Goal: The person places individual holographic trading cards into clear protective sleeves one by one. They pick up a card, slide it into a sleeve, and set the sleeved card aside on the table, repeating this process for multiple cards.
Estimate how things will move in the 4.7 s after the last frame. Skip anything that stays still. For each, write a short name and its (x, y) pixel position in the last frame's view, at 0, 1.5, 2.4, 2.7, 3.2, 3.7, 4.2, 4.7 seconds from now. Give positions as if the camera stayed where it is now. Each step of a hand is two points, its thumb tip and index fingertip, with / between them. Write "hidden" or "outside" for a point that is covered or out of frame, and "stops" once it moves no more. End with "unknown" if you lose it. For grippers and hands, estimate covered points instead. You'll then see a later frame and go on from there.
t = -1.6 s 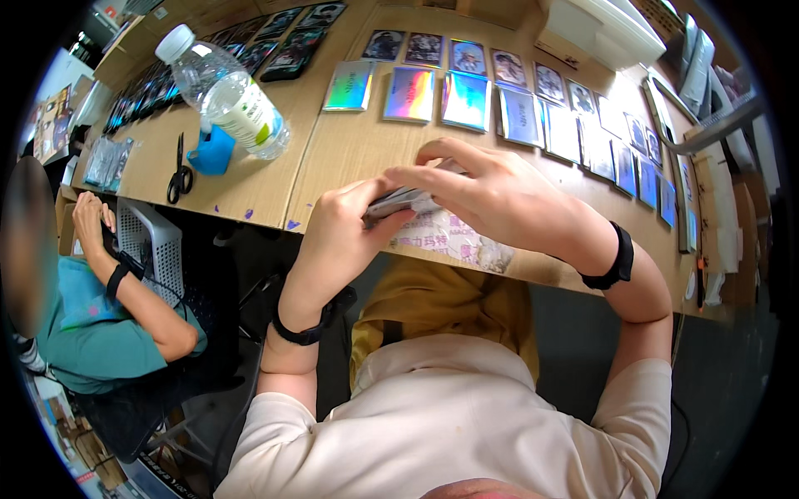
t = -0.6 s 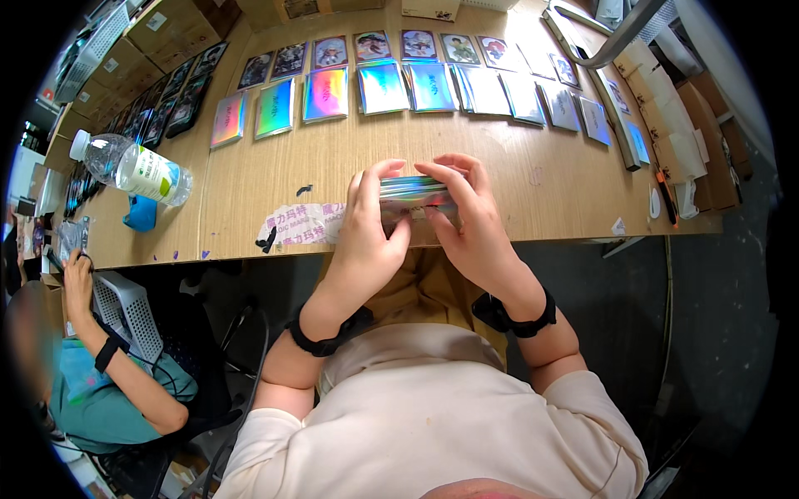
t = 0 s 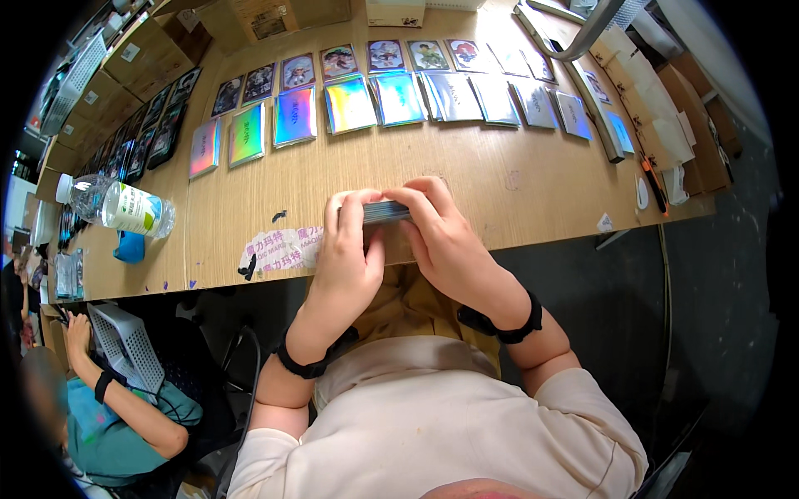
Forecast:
stack of holographic sleeves: (381, 210) (428, 202) stops
holographic sleeve with printed label: hidden (403, 187) (232, 252) (228, 250) (229, 247) stops
dark maroon-bordered trading card: hidden hidden hidden hidden hidden (257, 227) (254, 217) (252, 211)
left hand: (371, 231)/(376, 196) (377, 225)/(353, 197) (270, 255)/(209, 229) (262, 251)/(203, 230) (247, 246)/(207, 231) (246, 253)/(209, 218) (251, 253)/(210, 217) (259, 255)/(229, 217)
right hand: (409, 226)/(392, 198) (450, 200)/(452, 172) (245, 240)/(240, 233) (253, 250)/(241, 243) (257, 245)/(256, 235) (282, 222)/(280, 219) (276, 218)/(282, 213) (274, 206)/(282, 203)

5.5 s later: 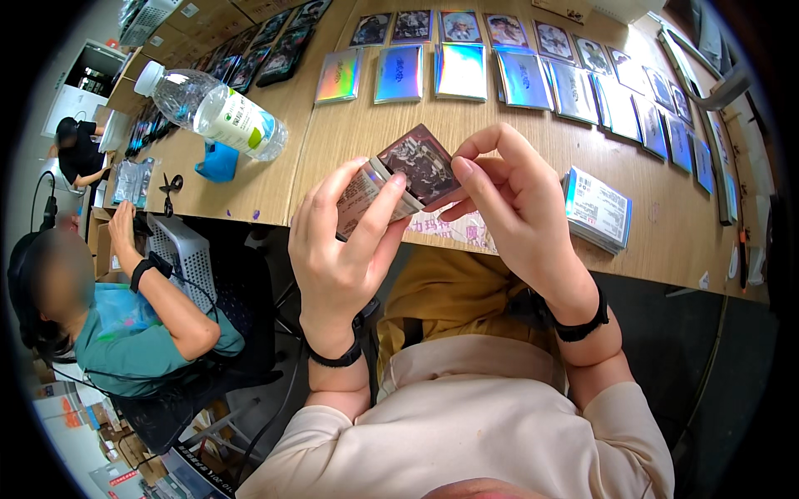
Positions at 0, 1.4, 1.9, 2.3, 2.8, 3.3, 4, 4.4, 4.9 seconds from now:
holographic sleeve with printed label: (371, 200) (343, 146) (392, 162) (408, 163) (372, 76) (386, 75) (395, 74) stops
dark maroon-bordered trading card: (421, 166) (405, 205) hidden hidden hidden hidden hidden hidden hidden
holographic sleeve with printed label: hidden hidden hidden hidden hidden hidden (600, 208) (529, 211) (443, 212)
left hand: (400, 215)/(403, 179) (353, 176)/(279, 124) (386, 185)/(324, 124) (406, 188)/(369, 128) (368, 84)/(350, 60) (396, 90)/(375, 60) (483, 170)/(491, 97) (490, 240)/(519, 165) (448, 237)/(430, 174)
right hand: (456, 166)/(460, 165) (439, 233)/(435, 169) (436, 221)/(445, 151) (443, 216)/(444, 186) (533, 237)/(534, 208) (597, 227)/(609, 189) (593, 238)/(619, 175) (529, 243)/(562, 142) (473, 221)/(476, 199)

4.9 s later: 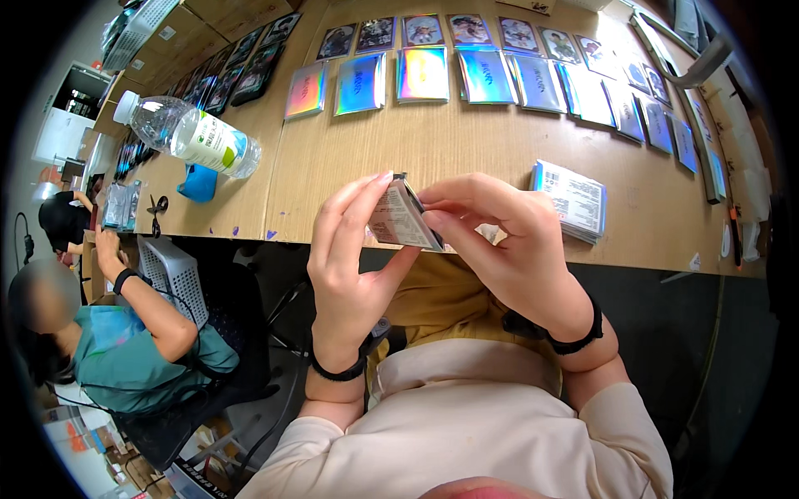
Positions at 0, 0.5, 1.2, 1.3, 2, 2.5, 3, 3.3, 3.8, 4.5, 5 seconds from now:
holographic sleeve with printed label: (403, 215) (392, 228) (395, 220) (392, 220) (347, 204) (333, 174) (324, 150) (320, 160) (337, 171) (388, 127) (430, 158)
green translucent trading card: hidden hidden hidden hidden (411, 194) (421, 183) (409, 207) (389, 223) (394, 226) (434, 200) hidden
left hand: (415, 240)/(387, 178) (398, 240)/(370, 192) (392, 239)/(372, 188) (390, 236)/(368, 185) (347, 230)/(338, 171) (330, 213)/(357, 169) (248, 172)/(300, 110) (238, 149)/(278, 82) (272, 136)/(299, 91) (365, 126)/(331, 82) (401, 150)/(363, 95)
right hand: (432, 221)/(432, 199) (421, 230)/(419, 209) (430, 220)/(433, 207) (428, 220)/(431, 212) (448, 198)/(458, 197) (451, 206)/(453, 194) (446, 201)/(440, 199) (428, 221)/(427, 218) (426, 223)/(426, 218) (466, 204)/(467, 199) (455, 234)/(494, 137)

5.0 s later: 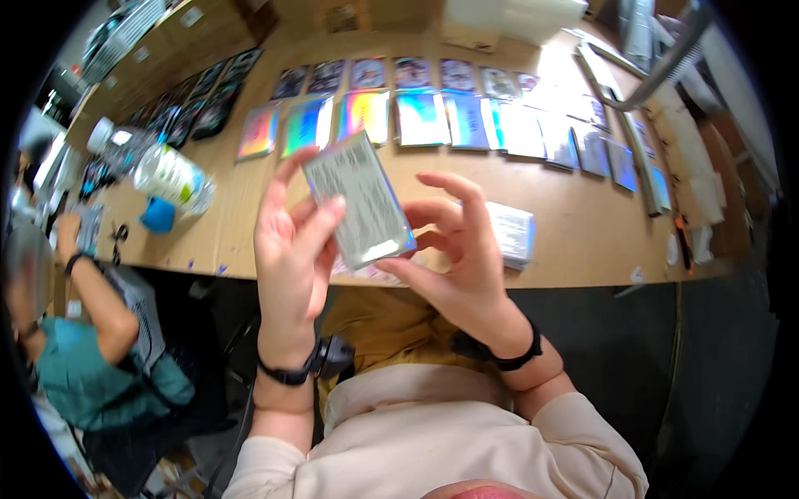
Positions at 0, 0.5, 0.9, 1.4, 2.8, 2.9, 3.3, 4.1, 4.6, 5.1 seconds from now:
holographic sleeve with printed label: (357, 202) (502, 209) (569, 110) (559, 115) (516, 131) stops
holographic sleeve with printed label: hidden hidden hidden hidden (493, 231) (495, 233) (424, 258) (319, 247) (311, 252) (325, 234)
left hand: (332, 196)/(303, 144) (442, 227)/(416, 163) (432, 234)/(435, 198) (428, 240)/(436, 217) (434, 254)/(442, 231) (432, 255)/(440, 222) (400, 277)/(413, 215) (330, 261)/(297, 214) (324, 255)/(287, 224) (308, 248)/(304, 209)
right hand: (381, 269)/(414, 181) (525, 247)/(515, 217) (593, 143)/(602, 110) (574, 127)/(577, 114) (512, 264)/(500, 193) (514, 264)/(504, 191) (440, 286)/(411, 200) (352, 250)/(345, 241) (348, 262)/(342, 249) (367, 240)/(369, 236)

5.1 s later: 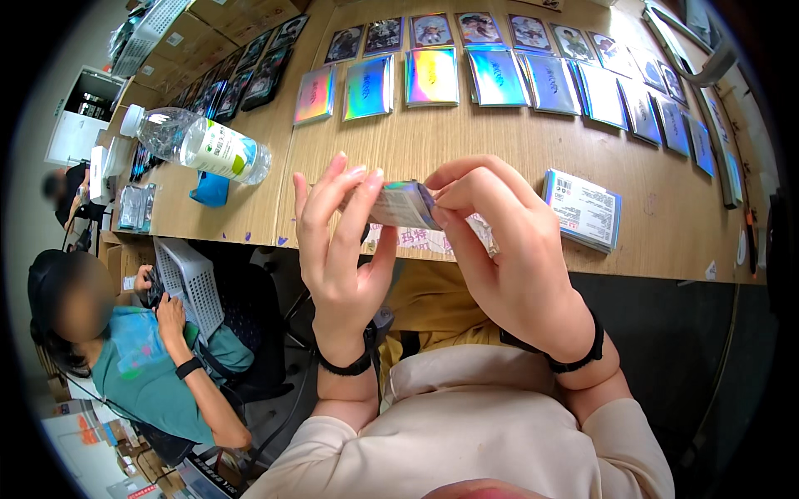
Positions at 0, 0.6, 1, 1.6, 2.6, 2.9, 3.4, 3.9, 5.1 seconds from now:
holographic sleeve with printed label: (399, 205) (353, 179) (334, 170) (324, 173) (355, 135) (355, 135) (337, 169) (375, 192) (308, 99)
purple-blue trading card: hidden (443, 177) (429, 179) (417, 183) (408, 219) (408, 223) (392, 245) hidden hidden
left hand: (379, 219)/(375, 176) (347, 216)/(266, 166) (334, 194)/(328, 177) (323, 194)/(293, 165) (328, 160)/(305, 141) (318, 154)/(298, 136) (292, 158)/(290, 114) (363, 177)/(352, 130) (302, 107)/(287, 88)
right hand: (449, 213)/(452, 209) (474, 181)/(473, 183) (461, 187)/(461, 191) (457, 198)/(458, 160) (429, 245)/(438, 222) (433, 251)/(441, 233) (420, 267)/(425, 247) (412, 248)/(437, 161) (585, 223)/(595, 194)

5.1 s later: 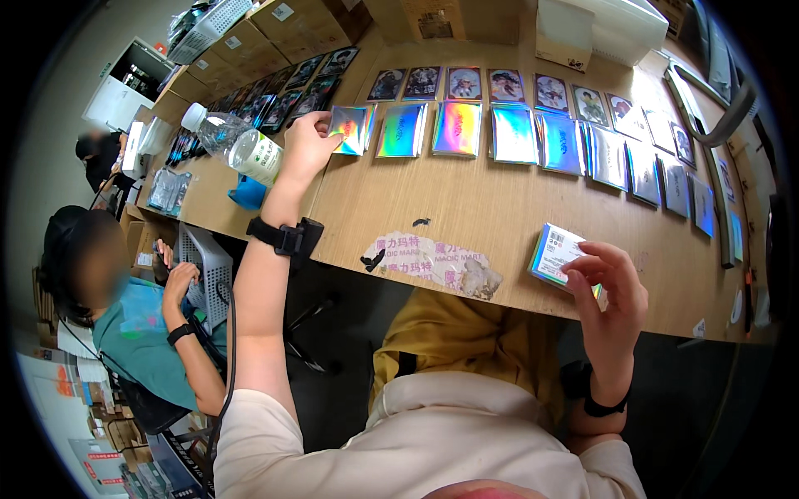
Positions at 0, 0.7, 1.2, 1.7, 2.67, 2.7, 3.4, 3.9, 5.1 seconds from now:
holographic sleeve with printed label: hidden (574, 260) (511, 257) (443, 259) (403, 277) (402, 277) (410, 261) (373, 221) (481, 195)
dark red trading card: hidden hidden hidden hidden hidden hidden hidden (447, 229) (514, 274)
left hand: (342, 136)/(331, 116) (475, 265)/(492, 210) (484, 284)/(497, 225) (451, 282)/(435, 223) (437, 276)/(381, 242) (436, 276)/(380, 243) (418, 261)/(401, 233) (381, 245)/(352, 186) (465, 208)/(447, 147)
right hand: (571, 273)/(581, 248) (573, 294)/(599, 227) (512, 284)/(545, 203) (474, 259)/(472, 247) (441, 284)/(441, 281) (442, 285)/(440, 280) (445, 272)/(447, 265) (483, 235)/(478, 239) (528, 305)/(553, 239)

